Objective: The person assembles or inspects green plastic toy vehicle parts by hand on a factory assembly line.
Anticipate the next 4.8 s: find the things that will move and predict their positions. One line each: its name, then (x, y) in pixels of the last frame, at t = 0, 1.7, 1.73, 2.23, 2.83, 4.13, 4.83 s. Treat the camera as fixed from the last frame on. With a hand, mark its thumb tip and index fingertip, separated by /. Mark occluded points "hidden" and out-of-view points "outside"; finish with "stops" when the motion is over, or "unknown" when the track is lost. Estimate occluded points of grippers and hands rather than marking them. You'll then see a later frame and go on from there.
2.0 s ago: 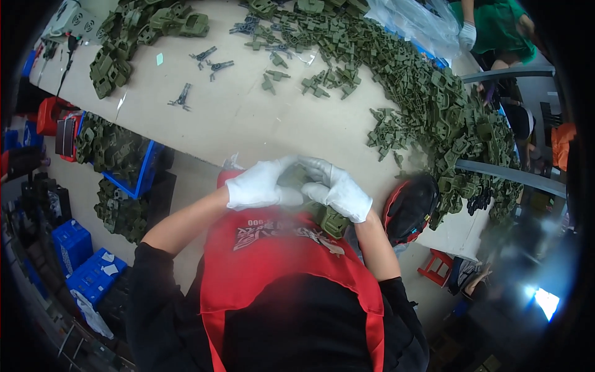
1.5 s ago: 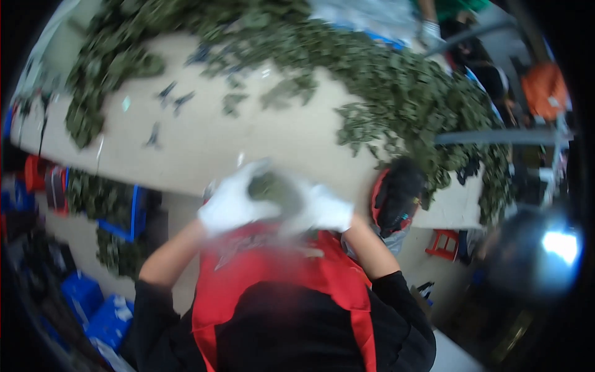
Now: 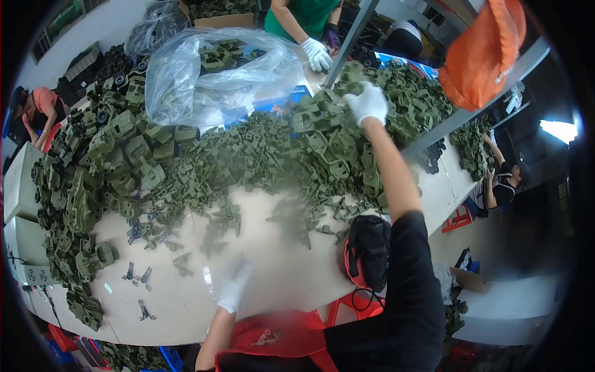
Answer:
green toy vehicle body: (353, 82) (258, 289) (257, 291) (253, 286) (251, 273) hidden hidden
wide green toy vehicle shell: hidden hidden hidden hidden hidden (79, 309) (175, 288)
left hand: (247, 268)/(239, 256) (267, 312)/(256, 289) (268, 314)/(256, 293) (236, 312)/(222, 274) (244, 296)/(219, 271) (96, 305)/(92, 320) (219, 320)/(209, 293)
right hand: (348, 97)/(356, 91) (270, 323)/(236, 282) (268, 325)/(238, 288) (277, 266)/(270, 238) (268, 264)/(267, 240) (279, 276)/(275, 267) (196, 310)/(181, 276)

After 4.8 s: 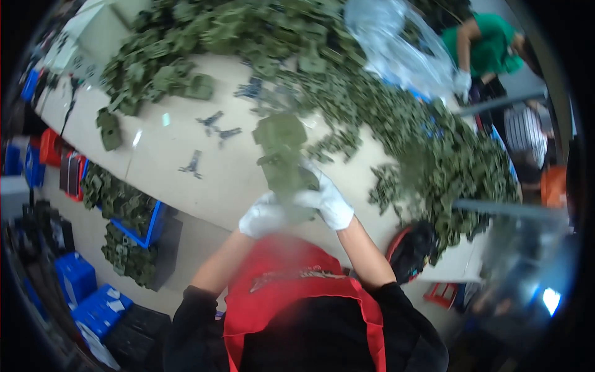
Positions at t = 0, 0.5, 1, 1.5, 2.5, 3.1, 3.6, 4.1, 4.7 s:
wide green toy vehicle shell: (282, 163) (297, 194) (287, 198) (304, 201) (314, 211) (321, 207) (307, 212) (288, 196) (299, 201)
narrow green toy vehicle chassis: (296, 172) (332, 203) (346, 199) stops
small green plastic fitting: hidden hidden hidden (352, 142) (338, 205) hidden hidden hidden hidden
small green plastic fitting: hidden hidden hidden hidden hidden hidden hidden (359, 152) (329, 226)
left hand: (297, 220)/(305, 191) (293, 223)/(292, 190) (257, 212)/(298, 188) (309, 195)/(314, 188) (323, 220)/(319, 197) (324, 218)/(324, 195) (312, 214)/(313, 196) (290, 206)/(297, 202) (308, 204)/(310, 194)
right hand: (295, 196)/(297, 158) (328, 224)/(326, 203) (347, 151)/(354, 160) (344, 154)/(345, 153) (337, 207)/(345, 201) (335, 209)/(342, 206) (337, 196)/(334, 186) (352, 158)/(361, 155) (328, 231)/(335, 223)

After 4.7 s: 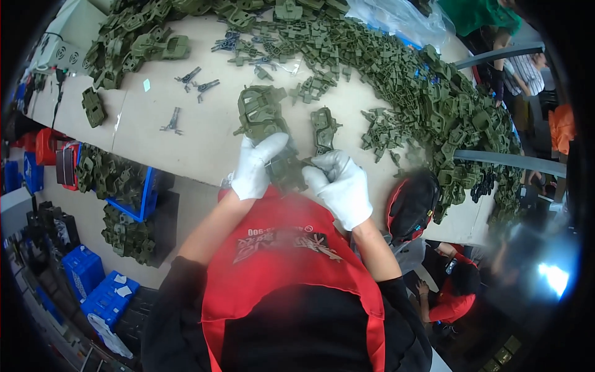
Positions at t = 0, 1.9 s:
left hand: (280, 137)/(283, 128) (254, 127)/(269, 124)
right hand: (309, 170)/(317, 161) (314, 144)/(326, 147)

